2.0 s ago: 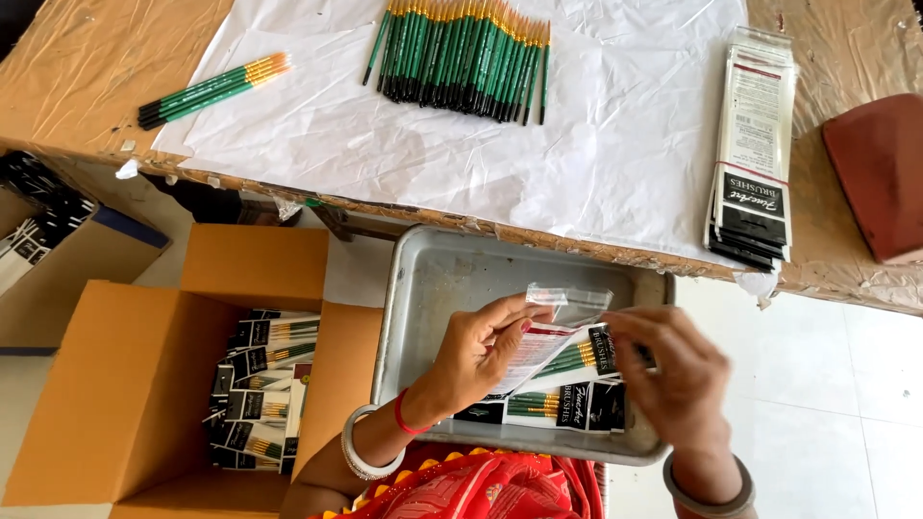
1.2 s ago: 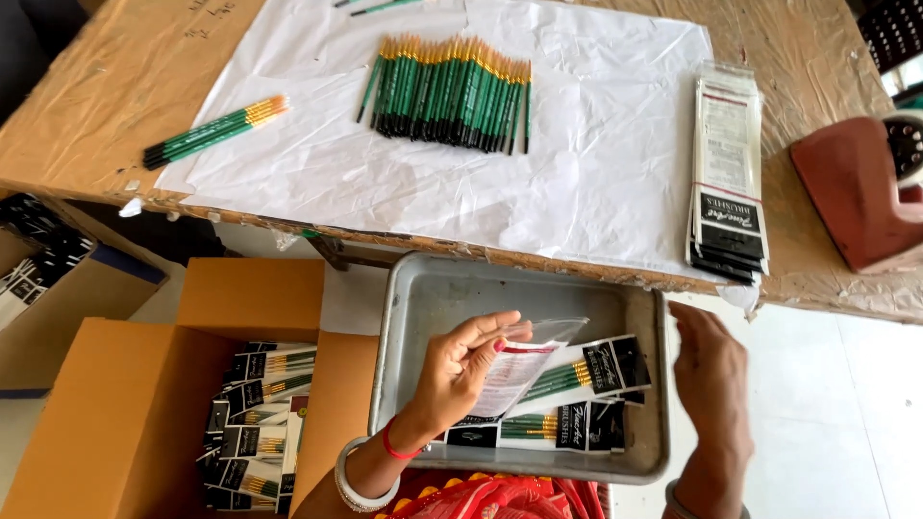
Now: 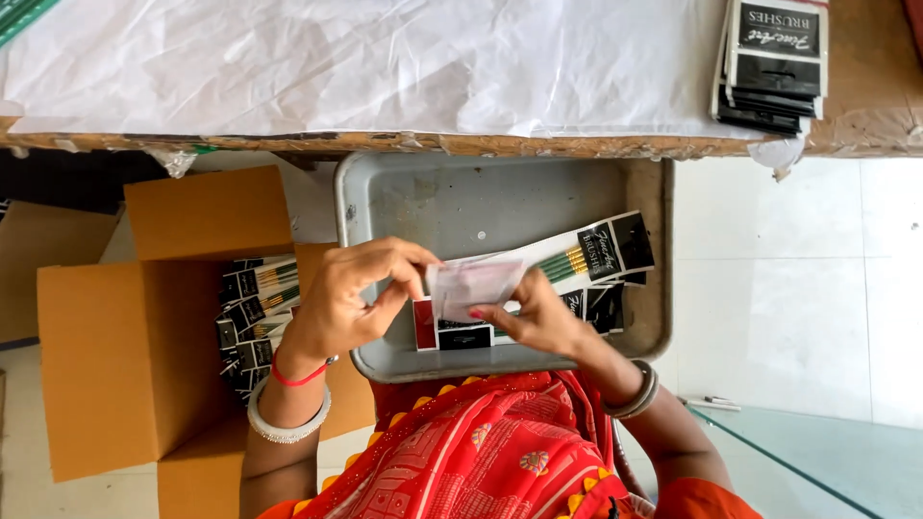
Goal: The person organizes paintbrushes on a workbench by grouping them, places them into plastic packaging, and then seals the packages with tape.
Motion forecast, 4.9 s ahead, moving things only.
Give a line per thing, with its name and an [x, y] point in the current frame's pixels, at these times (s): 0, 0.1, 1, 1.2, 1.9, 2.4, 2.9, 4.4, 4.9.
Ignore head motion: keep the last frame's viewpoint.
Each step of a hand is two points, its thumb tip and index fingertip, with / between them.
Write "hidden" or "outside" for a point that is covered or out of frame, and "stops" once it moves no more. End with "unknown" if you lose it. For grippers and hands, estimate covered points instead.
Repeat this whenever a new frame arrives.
plastic brush packet: [473, 288] [505, 334] [514, 290] stops
plastic brush packet: [776, 29] [776, 29] [776, 29] [776, 29] outside outside [798, 169] [362, 274] [418, 290]
small bunch of green paintbrushes: [20, 17] [20, 17] [20, 17] [20, 17] [20, 17] [20, 17] [20, 17] [33, 34] [18, 60]
left hand: [409, 282]/[409, 286] [382, 279]/[386, 288] [745, 97]/[766, 64] [728, 103]/[734, 84] [723, 64]/[717, 65] [745, 16]/[776, 14] [667, 293]/[702, 254] [410, 298]/[426, 287] [418, 301]/[427, 280]
right hand: [474, 317]/[463, 281] [506, 340]/[480, 304] [751, 132]/[761, 104] [756, 134]/[764, 109] [739, 139]/[747, 116] [729, 77]/[725, 84] [803, 165]/[814, 99] [57, 51]/[23, 20] [30, 115]/[64, 50]

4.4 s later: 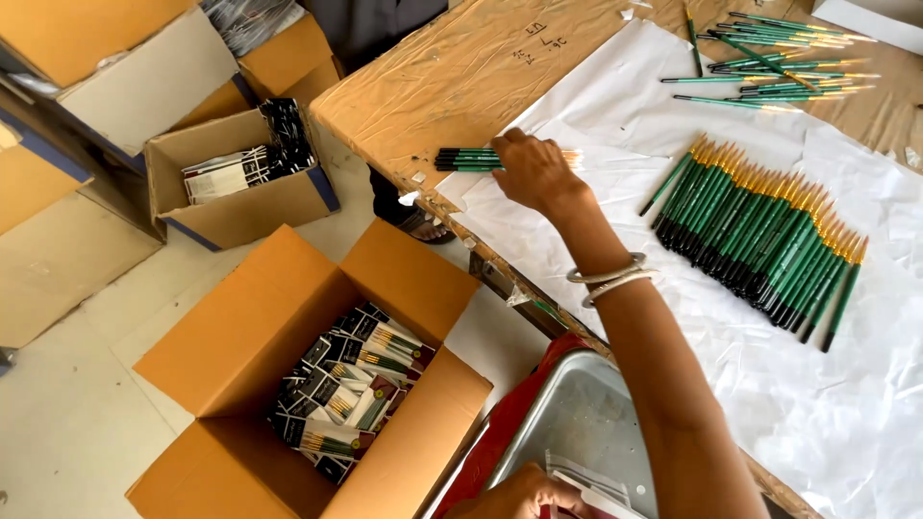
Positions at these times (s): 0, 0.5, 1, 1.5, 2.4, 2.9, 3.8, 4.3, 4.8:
plastic brush packet: [594, 496] outside outside outside outside outside outside outside outside
small bunch of green paintbrushes: [502, 159] [615, 280] outside outside hidden hidden hidden hidden hidden
right hand: [499, 170]/[500, 145] [565, 287]/[611, 268] outside outside outside outside outside outside outside

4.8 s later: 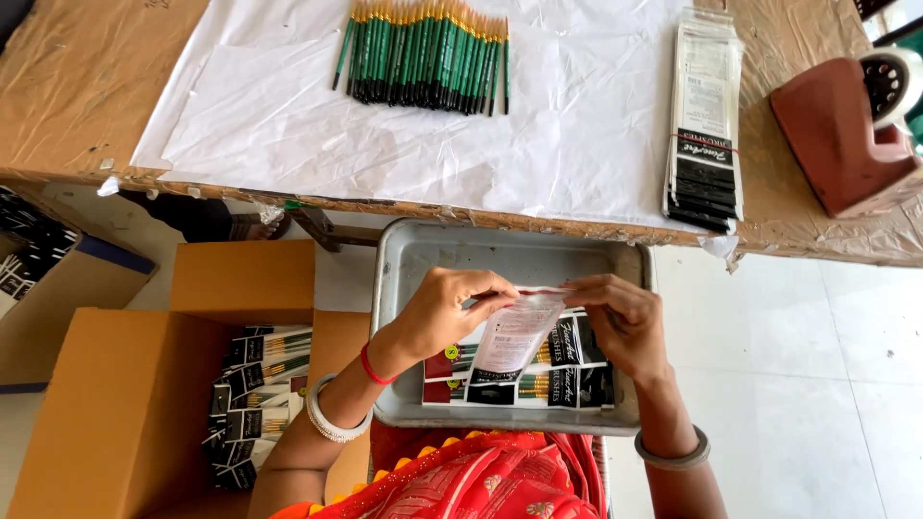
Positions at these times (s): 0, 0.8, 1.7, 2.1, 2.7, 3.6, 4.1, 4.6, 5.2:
plastic brush packet: [512, 339] [537, 291] stops
small bunch of green paintbrushes: hidden hidden [546, 74] [549, 12] [464, 47] [469, 48] [476, 41] [468, 63] [463, 46]
left hand: [509, 304]/[513, 293] [343, 14]/[338, 28] [434, 9]/[418, 37] outside/[412, 29] outside/[499, 1] [484, 45]/[495, 36] [473, 33]/[482, 8] outside outside
right hand: [584, 307]/[573, 304] [548, 131]/[540, 127] [535, 61]/[549, 66] outside [449, 124]/[438, 126] [451, 125]/[440, 121] [457, 118]/[442, 112] [453, 125]/[437, 119] [471, 112]/[461, 114]

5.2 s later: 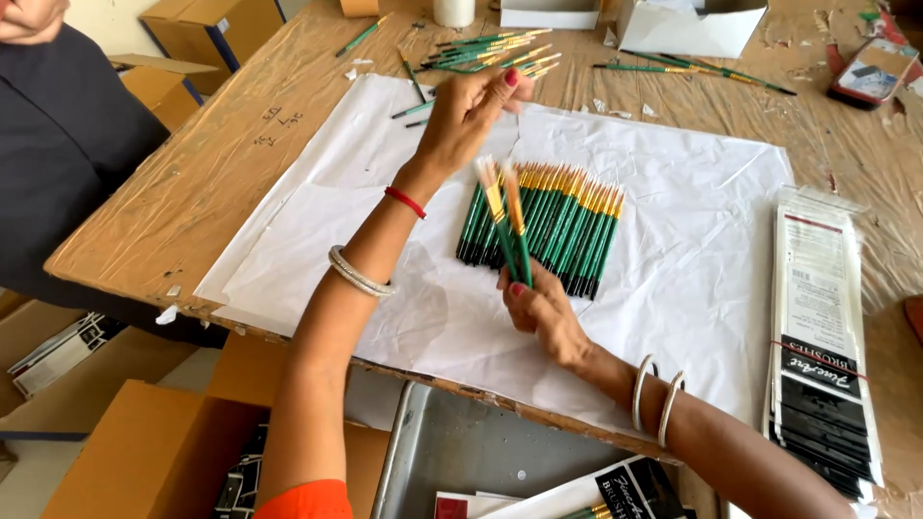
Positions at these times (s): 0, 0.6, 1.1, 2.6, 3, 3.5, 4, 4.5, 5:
small bunch of green paintbrushes: [511, 231] [523, 238] [523, 242] [458, 236] [308, 215] [313, 210] [291, 200] stops
handful of green paintbrushes: hidden hidden hidden hidden [592, 228] [625, 222] [662, 301] [629, 289] [620, 285]
left hand: [515, 82]/[519, 75] [539, 231]/[549, 221] [522, 214]/[548, 215] [489, 214]/[481, 250] [356, 222]/[324, 206] [298, 191]/[278, 173] [367, 208]/[376, 189] [630, 275]/[638, 262] [599, 255]/[619, 240]
right hand: [512, 290]/[502, 289] [505, 295]/[489, 279] [505, 300]/[491, 279] [502, 303]/[490, 279] [599, 193]/[609, 203] [603, 197]/[635, 210] [622, 314]/[627, 297] [580, 324]/[582, 301] [571, 322]/[571, 301]

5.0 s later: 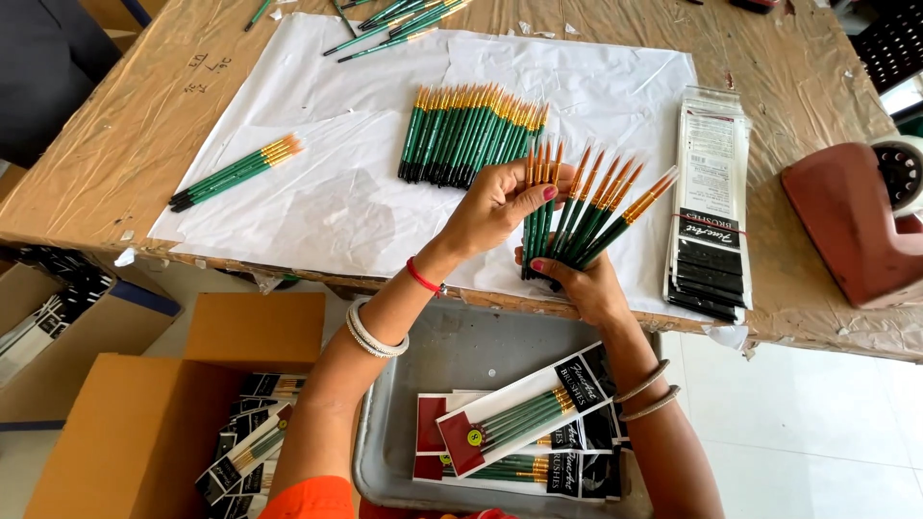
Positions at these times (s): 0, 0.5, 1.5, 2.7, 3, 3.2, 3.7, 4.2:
few green paintbrushes: hidden hidden [470, 97] [431, 145] [524, 211] [550, 205] [487, 176] [434, 171]
left hand: [552, 190]/[570, 173] [551, 196]/[570, 174] [471, 60]/[484, 49] [424, 107]/[440, 116] [562, 214]/[556, 221] [575, 214]/[574, 208] [557, 184]/[557, 174] [434, 190]/[438, 198]

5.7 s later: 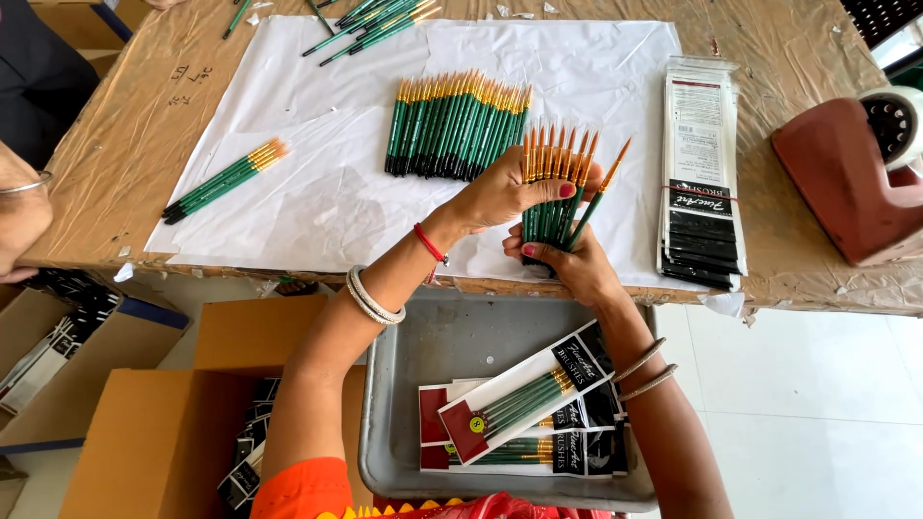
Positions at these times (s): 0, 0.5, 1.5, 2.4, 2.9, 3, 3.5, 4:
handful of green paintbrushes: [557, 199] [571, 193] [579, 205] [573, 201] [570, 202] [568, 201] [591, 205] [587, 185]
small bunch of green paintbrushes: hidden hidden hidden hidden hidden hidden [492, 215] [292, 189]
left hand: [575, 193]/[595, 176] [506, 149]/[514, 137] [605, 203]/[620, 194] [576, 179]/[570, 177] [574, 181]/[576, 179] [572, 182]/[576, 179] [522, 216]/[492, 245] [337, 193]/[313, 168]
right hand: [526, 246]/[518, 230] [532, 241]/[522, 222] [539, 249]/[531, 236] [536, 250]/[525, 231] [537, 249]/[526, 231] [536, 249]/[527, 235] [537, 241]/[524, 226] [581, 212]/[559, 216]

